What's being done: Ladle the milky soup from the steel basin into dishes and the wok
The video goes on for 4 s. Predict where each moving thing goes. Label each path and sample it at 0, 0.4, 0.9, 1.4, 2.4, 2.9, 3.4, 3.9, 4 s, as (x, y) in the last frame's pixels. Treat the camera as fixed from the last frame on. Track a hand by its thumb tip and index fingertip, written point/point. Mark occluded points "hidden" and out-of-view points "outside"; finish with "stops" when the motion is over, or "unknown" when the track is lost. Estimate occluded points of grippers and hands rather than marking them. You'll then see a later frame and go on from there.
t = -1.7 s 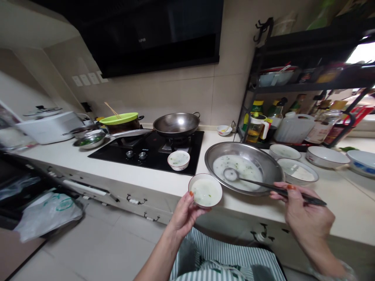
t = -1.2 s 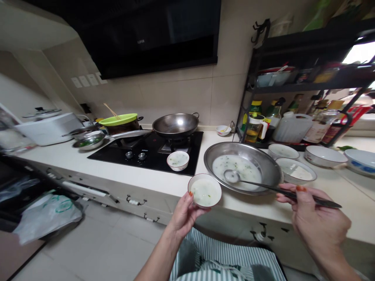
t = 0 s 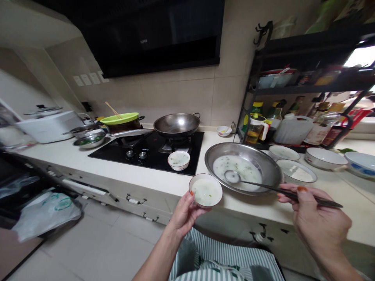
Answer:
long-handled steel ladle: (274, 188) (268, 192) (259, 199) (260, 201) (270, 187) (274, 188) stops

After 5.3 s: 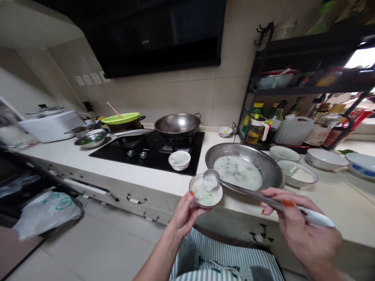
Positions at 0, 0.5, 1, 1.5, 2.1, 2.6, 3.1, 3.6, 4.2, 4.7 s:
long-handled steel ladle: (262, 198) (268, 195) (275, 191) (280, 188) (278, 188) (278, 188) (277, 188) (276, 188) (262, 204) (269, 185)
right hand: (282, 201)/(277, 200) (293, 200)/(290, 201) (291, 191)/(284, 190) (303, 187)/(299, 190) (301, 186)/(299, 191) (301, 186)/(300, 192) (299, 185)/(299, 190) (300, 185)/(296, 190) (283, 213)/(278, 208) (283, 186)/(276, 185)

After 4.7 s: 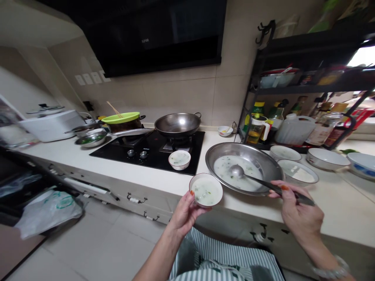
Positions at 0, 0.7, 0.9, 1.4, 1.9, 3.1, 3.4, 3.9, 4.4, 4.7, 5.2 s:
long-handled steel ladle: (269, 185) (274, 186) (276, 187) (278, 187) (278, 186) (263, 201) (271, 184) (263, 182) (274, 183) stops
right hand: (284, 186)/(276, 184) (297, 184)/(293, 187) (299, 185)/(296, 188) (301, 184)/(298, 189) (302, 183)/(298, 188) (285, 205)/(281, 204) (297, 185)/(294, 187) (276, 180)/(271, 181) (295, 180)/(292, 183) (299, 181)/(295, 184) (299, 181)/(296, 185)

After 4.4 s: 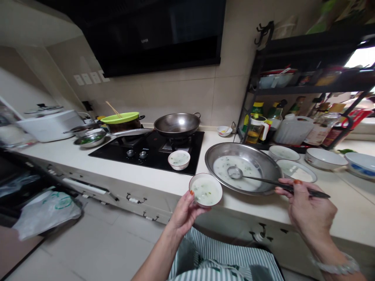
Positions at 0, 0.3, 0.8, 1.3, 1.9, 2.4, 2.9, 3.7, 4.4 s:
long-handled steel ladle: (273, 183) (275, 183) (275, 184) (276, 184) (275, 183) (273, 186) (264, 203) (271, 187) (277, 185)
right hand: (294, 179)/(291, 183) (298, 181)/(295, 184) (298, 181)/(295, 185) (299, 181)/(295, 187) (298, 180)/(295, 186) (297, 183)/(294, 187) (285, 212)/(280, 209) (291, 186)/(286, 187) (302, 183)/(301, 187)

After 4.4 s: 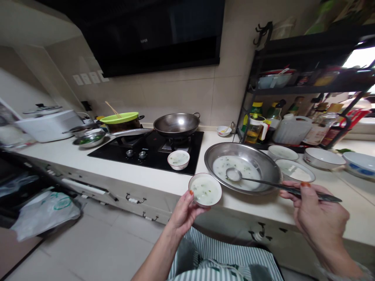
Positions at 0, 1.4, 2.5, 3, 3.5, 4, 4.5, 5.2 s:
long-handled steel ladle: (276, 185) (287, 184) (281, 183) (259, 198) (266, 191) (273, 189) (278, 187) (277, 186)
right hand: (300, 183)/(300, 186) (311, 180)/(312, 186) (307, 178)/(304, 183) (279, 202)/(274, 199) (294, 191)/(293, 194) (290, 189)/(283, 188) (302, 185)/(299, 189) (302, 183)/(299, 187)

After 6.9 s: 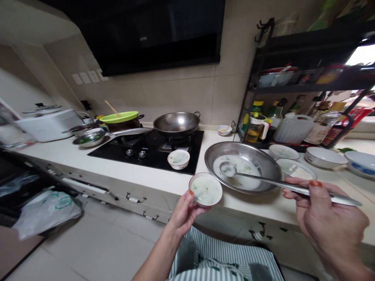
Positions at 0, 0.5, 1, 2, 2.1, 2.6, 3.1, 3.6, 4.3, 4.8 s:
long-handled steel ladle: (280, 183) (261, 206) (274, 182) (276, 185) (276, 185) (276, 185) (275, 184) (275, 184) (281, 183) (260, 200)
right hand: (308, 180)/(306, 185) (279, 221)/(273, 214) (296, 183)/(291, 184) (300, 183)/(296, 186) (300, 183)/(296, 186) (299, 182)/(297, 186) (297, 181)/(298, 187) (297, 181)/(297, 186) (309, 178)/(309, 184) (283, 209)/(276, 205)

